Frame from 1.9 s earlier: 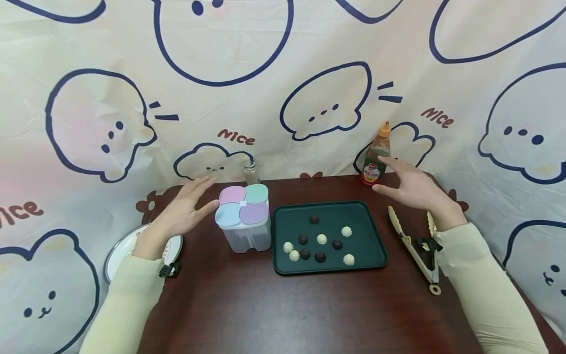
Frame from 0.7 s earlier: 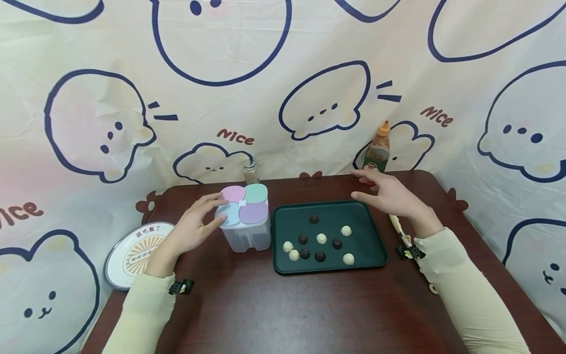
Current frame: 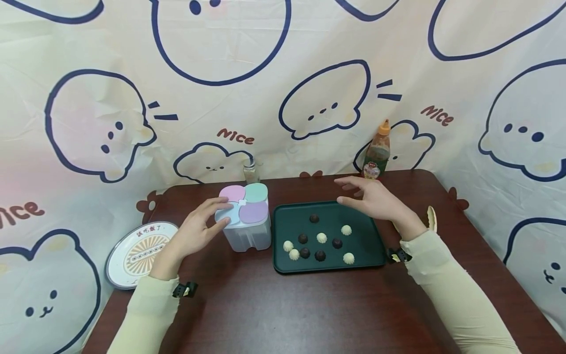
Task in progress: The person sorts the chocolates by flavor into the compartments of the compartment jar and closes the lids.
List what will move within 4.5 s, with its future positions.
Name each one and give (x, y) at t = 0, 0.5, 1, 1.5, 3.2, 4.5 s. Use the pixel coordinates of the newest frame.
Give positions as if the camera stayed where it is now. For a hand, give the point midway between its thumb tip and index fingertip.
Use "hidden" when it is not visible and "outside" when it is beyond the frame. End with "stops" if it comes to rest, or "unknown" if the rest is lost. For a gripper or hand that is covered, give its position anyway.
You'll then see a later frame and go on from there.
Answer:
right hand: (331, 191) (320, 195) (310, 198) (297, 202) (259, 213) (253, 214)

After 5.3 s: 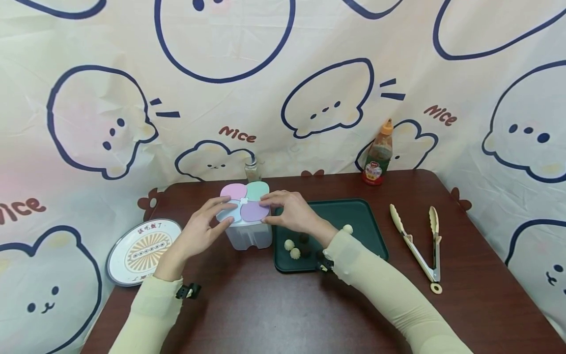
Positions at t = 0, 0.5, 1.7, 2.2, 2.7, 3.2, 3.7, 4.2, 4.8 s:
purple jar lid: (255, 211) (255, 211) (254, 210) (254, 210) (254, 209) (252, 202) (250, 197) stops
right hand: (255, 213) (255, 213) (255, 211) (256, 211) (256, 210) (269, 203) (285, 201) (306, 202) (334, 206)

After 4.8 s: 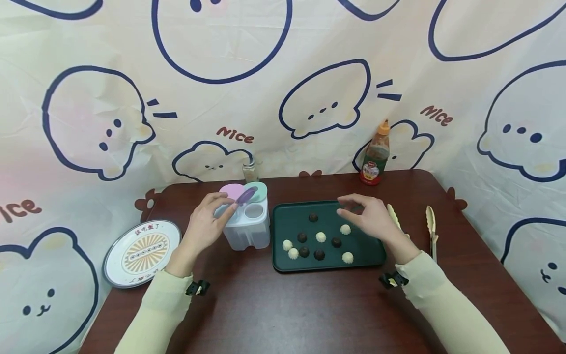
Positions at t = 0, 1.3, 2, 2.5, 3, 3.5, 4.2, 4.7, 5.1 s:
right hand: (332, 206) (393, 221) (415, 234) (424, 236) (418, 247) (417, 240) (416, 241) (416, 239) (415, 233)

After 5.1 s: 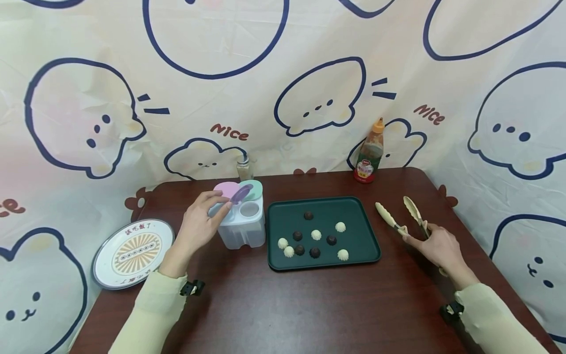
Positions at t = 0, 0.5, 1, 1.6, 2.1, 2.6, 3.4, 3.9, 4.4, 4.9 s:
cream-tipped metal tongs: (413, 231) (407, 221) (390, 217) (369, 217) (353, 220) (343, 222) (337, 224) (337, 224) (338, 222) (331, 217)
dark chocolate ball: (309, 215) (309, 215) (309, 215) (309, 215) (309, 215) (309, 215) (310, 215) (310, 215) (309, 210) (298, 203)
right hand: (409, 231) (400, 226) (386, 222) (365, 220) (351, 223) (341, 225) (335, 229) (336, 228) (336, 225) (330, 222)

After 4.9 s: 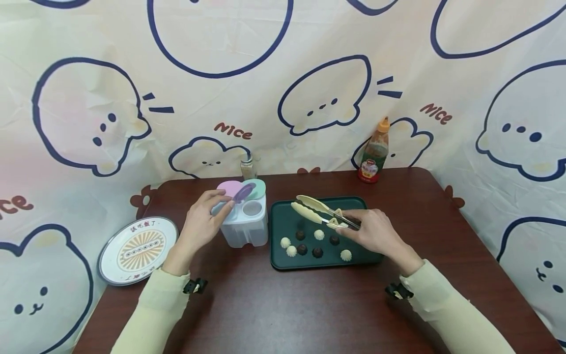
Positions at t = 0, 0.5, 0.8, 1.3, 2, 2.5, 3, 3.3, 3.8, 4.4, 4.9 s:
cream-tipped metal tongs: (334, 217) (326, 215) (319, 214) (305, 213) (293, 213) (293, 213) (302, 213) (315, 215) (327, 222) (333, 233) (333, 237)
dark chocolate ball: (301, 203) (289, 199) (281, 198) (266, 199) (255, 202) hidden hidden hidden hidden hidden hidden
right hand: (333, 222) (325, 220) (318, 219) (303, 217) (292, 218) (292, 218) (301, 217) (314, 219) (326, 227) (333, 236) (332, 241)

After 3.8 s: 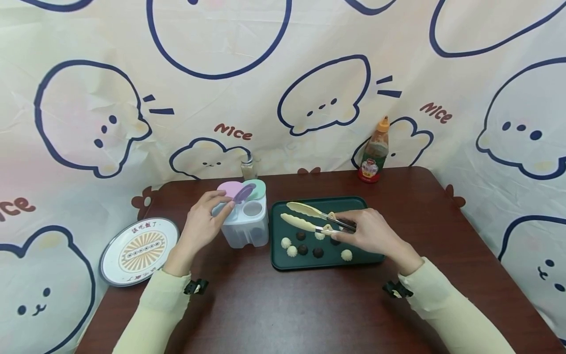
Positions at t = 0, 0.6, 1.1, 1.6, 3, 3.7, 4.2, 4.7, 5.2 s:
cream-tipped metal tongs: (327, 222) (334, 232) (334, 237) (333, 237) (332, 234) (329, 223) (322, 215) (308, 212) (295, 211)
dark chocolate ball: (301, 235) (301, 235) (301, 235) (301, 235) (301, 229) (292, 213) (283, 202) (267, 200) (256, 201)
right hand: (326, 227) (333, 236) (332, 240) (330, 241) (331, 237) (328, 227) (321, 220) (307, 216) (293, 216)

